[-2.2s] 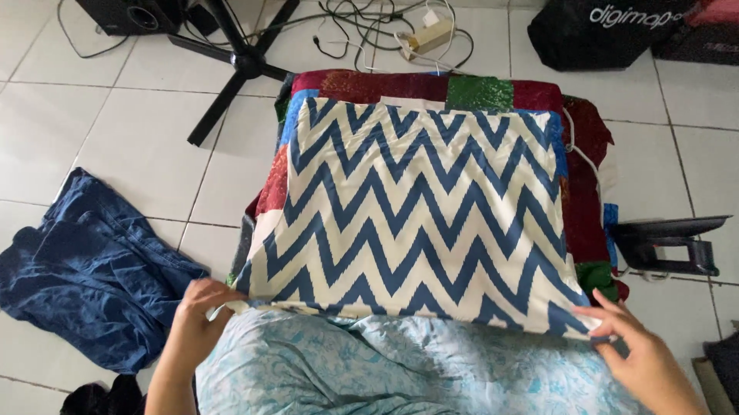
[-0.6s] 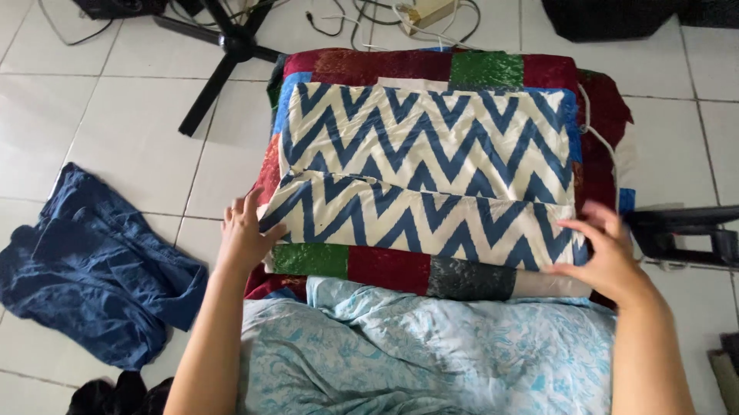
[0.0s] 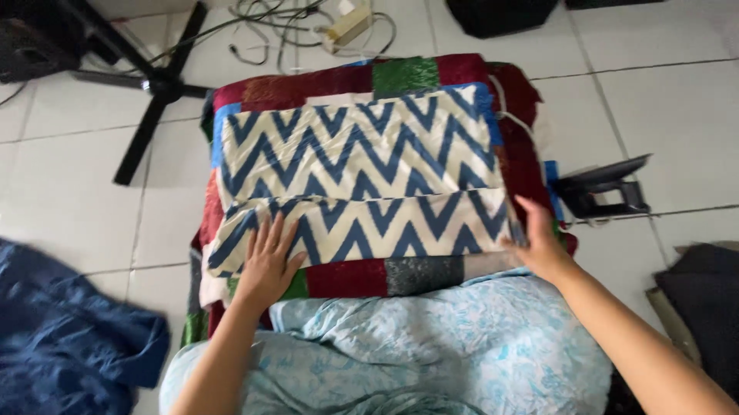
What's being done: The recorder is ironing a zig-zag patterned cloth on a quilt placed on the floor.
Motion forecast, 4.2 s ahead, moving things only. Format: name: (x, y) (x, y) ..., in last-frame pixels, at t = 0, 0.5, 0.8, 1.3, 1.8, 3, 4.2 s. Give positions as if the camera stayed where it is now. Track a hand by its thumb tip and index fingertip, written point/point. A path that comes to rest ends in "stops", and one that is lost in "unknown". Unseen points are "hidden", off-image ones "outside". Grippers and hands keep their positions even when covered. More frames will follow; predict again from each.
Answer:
black clothes iron: (603, 190) (604, 193) (571, 151) (391, 186) (475, 103) (357, 143) (273, 152)
left hand: (302, 255)/(294, 220) (270, 238)/(257, 214) (277, 238)/(267, 217) (284, 240)/(272, 217) (290, 241)/(274, 216) (257, 229)/(245, 224) (218, 223)/(216, 229)
right hand: (498, 240)/(520, 196) (616, 200)/(628, 200) (576, 139)/(602, 136) (370, 190)/(383, 170) (450, 90)/(476, 74) (340, 150)/(361, 127) (251, 161)/(274, 140)

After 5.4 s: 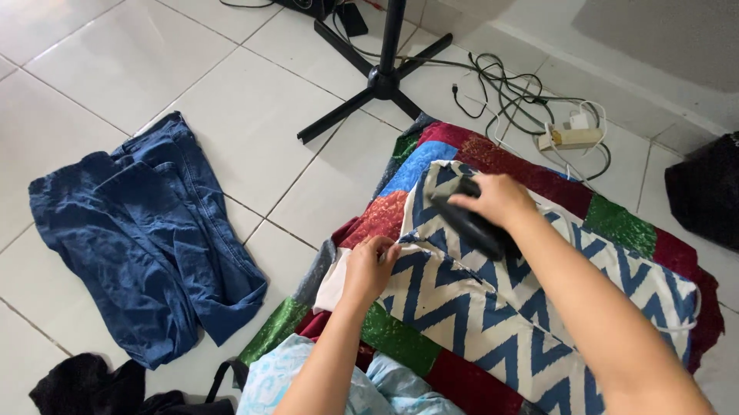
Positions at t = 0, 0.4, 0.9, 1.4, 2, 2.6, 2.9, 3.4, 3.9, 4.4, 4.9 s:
blue and cream zig-zag cloth: (525, 297) (532, 290) (534, 299) (536, 297) (534, 304) (538, 305) (547, 307) (545, 300) (545, 300) (551, 312) (528, 298)
black clothes iron: (473, 221) (469, 184) (466, 218) (518, 231) (590, 302) outside (669, 391) (575, 382) outside (592, 376) (509, 342)
left hand: (399, 248)/(392, 244) (397, 245)/(392, 246) (400, 249)/(389, 242) (402, 253)/(394, 243) (400, 250)/(391, 240) (398, 255)/(389, 240) (402, 258)/(395, 245) (441, 303)/(450, 275) (441, 304)/(450, 276) (406, 271)/(407, 251) (376, 260)/(368, 251)
right hand: (450, 197)/(475, 190) (451, 156)/(479, 149) (443, 213)/(466, 195) (497, 203)/(523, 194) (565, 277)/(584, 268) outside (645, 405)/(674, 385) (546, 368)/(572, 356) outside (577, 361)/(600, 351) (483, 330)/(506, 309)

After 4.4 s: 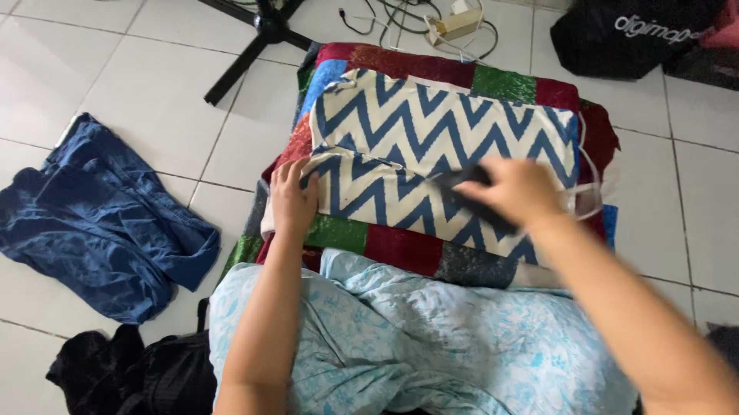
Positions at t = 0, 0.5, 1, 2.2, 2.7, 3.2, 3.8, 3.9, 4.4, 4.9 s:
black clothes iron: (476, 198) (426, 205) (405, 196) (354, 166) (352, 183) (340, 191) (341, 200) (340, 197) (445, 204) (632, 240)
left hand: (315, 177)/(309, 159) (300, 186)/(293, 181) (296, 191)/(296, 180) (297, 200)/(285, 173) (272, 177)/(262, 168) (254, 169)/(248, 166) (257, 168)/(252, 164) (259, 168)/(253, 165) (305, 185)/(299, 174) (295, 191)/(293, 171)
right hand: (458, 189)/(480, 178) (395, 202)/(412, 181) (371, 177)/(399, 172) (314, 148)/(340, 139) (309, 170)/(333, 155) (308, 186)/(329, 168) (315, 198)/(335, 181) (316, 196)/(338, 180) (416, 199)/(439, 185) (628, 233)/(658, 218)

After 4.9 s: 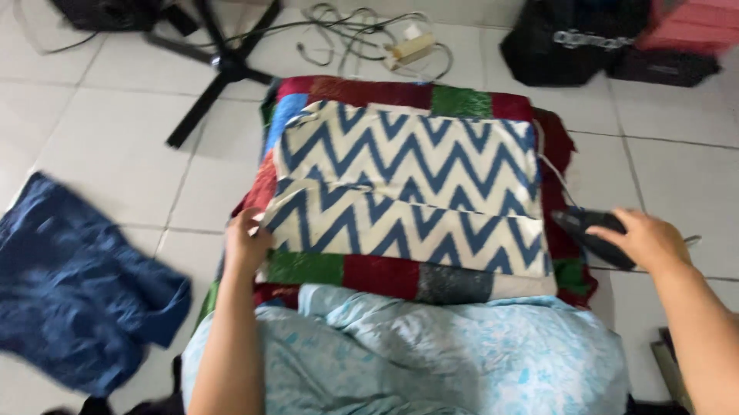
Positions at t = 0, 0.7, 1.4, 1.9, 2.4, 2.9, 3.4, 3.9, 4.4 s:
blue and cream zig-zag cloth: (406, 190) (410, 187) (410, 184) (410, 184) (422, 194) (422, 190) (422, 207) (420, 206) (412, 210)
black clothes iron: (597, 235) (619, 234) (607, 230) (619, 233) stops
left hand: (263, 231)/(258, 211) (263, 222)/(256, 207) (258, 213)/(249, 199) (356, 161)/(357, 142) (317, 110)/(309, 93) (297, 117)/(299, 109) (289, 190)/(293, 182) (302, 208)/(314, 197) (356, 213)/(360, 203)
right hand: (590, 230)/(614, 213) (639, 243)/(639, 247) (639, 246)/(655, 243) (462, 168)/(459, 147) (493, 128)/(496, 114) (550, 159)/(553, 155) (550, 226)/(555, 217) (535, 216)/(531, 210) (546, 242)/(557, 225)

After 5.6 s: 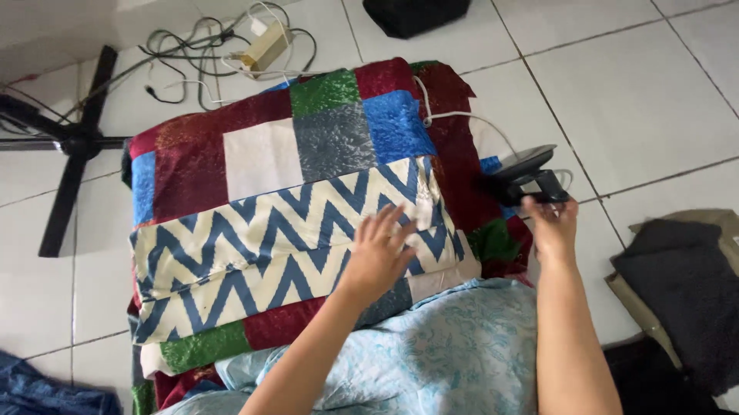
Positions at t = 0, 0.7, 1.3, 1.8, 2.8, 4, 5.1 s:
black clothes iron: (525, 180) (421, 156) (367, 197) (405, 189) (326, 226) (252, 241) (249, 254)
left hand: (416, 249)/(416, 221) (226, 278)/(211, 252) (234, 276)/(212, 254) (234, 278)/(213, 255) (205, 282)/(181, 267) (167, 294)/(154, 295) (161, 299)/(148, 293)
right hand: (528, 200)/(552, 191) (401, 157)/(422, 128) (320, 224)/(339, 200) (359, 186)/(385, 167) (273, 241)/(290, 215) (191, 268)/(197, 231) (188, 279)/(201, 247)

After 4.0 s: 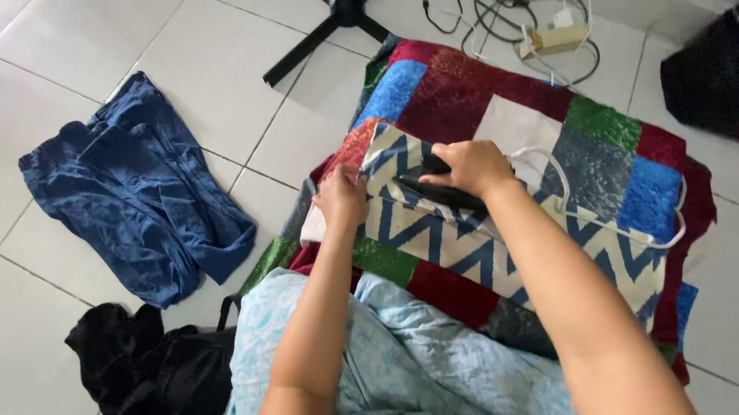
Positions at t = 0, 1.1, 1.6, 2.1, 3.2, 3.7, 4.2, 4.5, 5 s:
blue and cream zig-zag cloth: (502, 225) (504, 222) (500, 225) (497, 227) (517, 229) (485, 217) (469, 214) (417, 203) (468, 221)
black clothes iron: (442, 188) (434, 197) (453, 200) (489, 196) outside outside (738, 341) (733, 351) outside
left hand: (364, 179)/(352, 172) (355, 179)/(349, 166) (358, 179)/(350, 166) (357, 179)/(351, 166) (575, 314)/(588, 285) (627, 291)/(621, 271) (534, 216)/(534, 214) (388, 174)/(384, 161) (568, 207)/(568, 188)
right hand: (420, 180)/(442, 153) (416, 188)/(441, 170) (433, 192)/(457, 176) (464, 183)/(491, 175) outside outside outside outside outside

